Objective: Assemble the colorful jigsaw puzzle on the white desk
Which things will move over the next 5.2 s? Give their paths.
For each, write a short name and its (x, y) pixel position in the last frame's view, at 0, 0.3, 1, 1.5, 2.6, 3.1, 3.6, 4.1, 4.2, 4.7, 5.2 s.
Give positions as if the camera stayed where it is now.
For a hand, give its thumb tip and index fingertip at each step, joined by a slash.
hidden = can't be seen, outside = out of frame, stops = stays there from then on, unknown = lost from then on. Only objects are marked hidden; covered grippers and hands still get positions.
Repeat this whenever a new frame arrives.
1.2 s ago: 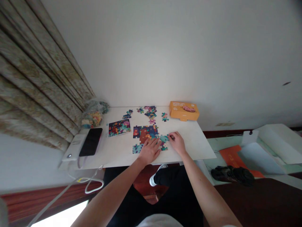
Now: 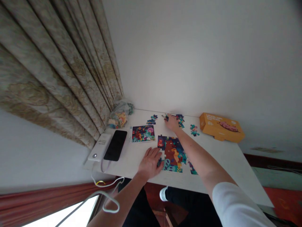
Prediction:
white and green jigsaw corner piece: (166, 117) (166, 117) (169, 121) (208, 159) (205, 169) stops
left hand: (162, 161)/(163, 155) (163, 162)/(163, 154) (162, 161)/(163, 154) (164, 160)/(166, 155) (196, 177)/(199, 169) (196, 178)/(199, 169) (197, 179)/(203, 170) (197, 178)/(202, 171) (194, 176)/(199, 168) (169, 166)/(171, 157) (170, 150)/(173, 143)
right hand: (166, 120)/(167, 116) (165, 118)/(167, 119) (168, 121)/(167, 118) (207, 158)/(205, 152) (202, 165)/(200, 160) (201, 166)/(198, 161) (202, 166)/(199, 159) (203, 166)/(199, 159) (202, 166)/(200, 160) (204, 162)/(202, 158) (195, 135)/(192, 132)

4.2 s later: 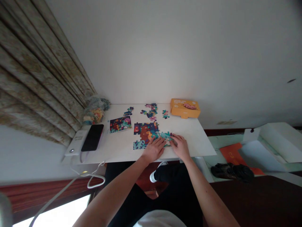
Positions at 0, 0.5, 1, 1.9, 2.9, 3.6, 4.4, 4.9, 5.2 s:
left hand: (163, 149)/(167, 143) (143, 146)/(145, 139) (143, 133)/(145, 127) (144, 114)/(143, 111) (153, 114)/(157, 113) (154, 114)/(153, 109) (134, 110)/(134, 106) (130, 110)/(132, 110) (138, 113)/(137, 108)
right hand: (170, 141)/(169, 137) (171, 137)/(170, 135) (165, 119)/(164, 117) (163, 119)/(165, 117) stops

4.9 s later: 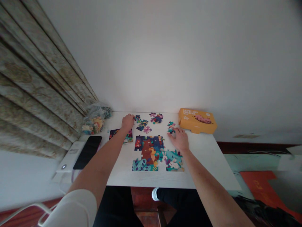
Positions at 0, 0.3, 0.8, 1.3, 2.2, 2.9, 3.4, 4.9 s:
teal and pink jigsaw piece: (171, 124) (171, 124) (171, 124) (171, 124) (173, 124) (173, 134) (177, 151) (176, 148)
left hand: (133, 119)/(135, 118) (142, 123)/(141, 117) (145, 126)/(147, 118) (146, 124)/(146, 116) (171, 127)/(174, 123) (171, 132)/(172, 131) (175, 151)/(175, 147) (178, 166)/(178, 156)
right hand: (169, 133)/(172, 129) (169, 133)/(172, 129) (169, 133)/(172, 129) (169, 133)/(172, 129) (175, 134)/(173, 128) (181, 129)/(180, 127) (180, 154)/(178, 148) (177, 145)/(176, 143)

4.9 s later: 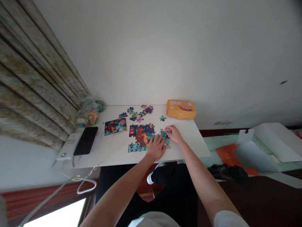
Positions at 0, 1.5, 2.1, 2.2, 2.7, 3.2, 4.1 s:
pink jigsaw piece: (140, 119) hidden (169, 130) (169, 130) (169, 129) (163, 126) (162, 127)
right hand: (165, 131)/(164, 129) (164, 135)/(164, 132) (170, 132)/(170, 131) (170, 132)/(170, 133) (170, 129)/(170, 128) (162, 124)/(163, 123) (163, 130)/(160, 129)

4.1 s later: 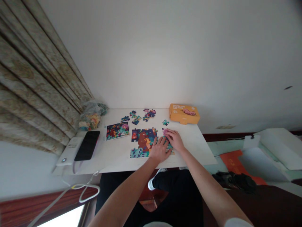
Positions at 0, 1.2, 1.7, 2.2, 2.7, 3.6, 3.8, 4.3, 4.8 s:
pink and purple jigsaw edge piece: (146, 111) hidden hidden (146, 111) (160, 115) (174, 133) (175, 131) (170, 130) (170, 130)
left hand: (171, 149)/(169, 141) (148, 110)/(143, 108) (149, 112)/(143, 108) (147, 113)/(145, 110) (160, 114)/(160, 114) (169, 136)/(169, 131) (171, 142)/(170, 135) stops
right hand: (167, 135)/(164, 133) (166, 137)/(166, 133) (165, 138)/(166, 133) (165, 137)/(166, 133) (167, 136)/(168, 131) (176, 133)/(175, 129) (175, 129)/(174, 127) (172, 130)/(169, 128) (171, 134)/(168, 130)

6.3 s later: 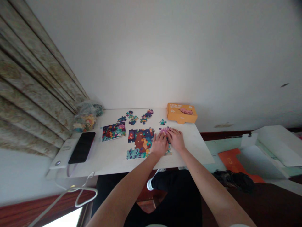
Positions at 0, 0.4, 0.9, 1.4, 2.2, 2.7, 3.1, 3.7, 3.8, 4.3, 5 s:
dark blue jigsaw piece: (122, 119) (122, 119) (120, 116) (118, 114) (167, 137) (163, 121) (160, 117) (162, 124) stops
small teal green jigsaw piece: (163, 122) (163, 122) (163, 122) (163, 122) (163, 122) (163, 122) (157, 118) stops
left hand: (167, 141)/(167, 134) (167, 140)/(167, 135) (124, 121)/(121, 118) (123, 116)/(121, 114) (164, 138)/(165, 136) (168, 145)/(166, 136) (168, 145)/(166, 136) (168, 145)/(167, 136) (168, 145)/(166, 136) (168, 145)/(167, 136) (156, 133)/(160, 133)
right hand: (167, 133)/(166, 131) (167, 133)/(166, 130) (168, 132)/(168, 130) (167, 132)/(168, 130) (167, 140)/(166, 137) (161, 121)/(163, 120) (156, 116)/(158, 115) (160, 125)/(161, 122) (161, 125)/(162, 123) (162, 125)/(162, 122) (163, 133)/(162, 129)

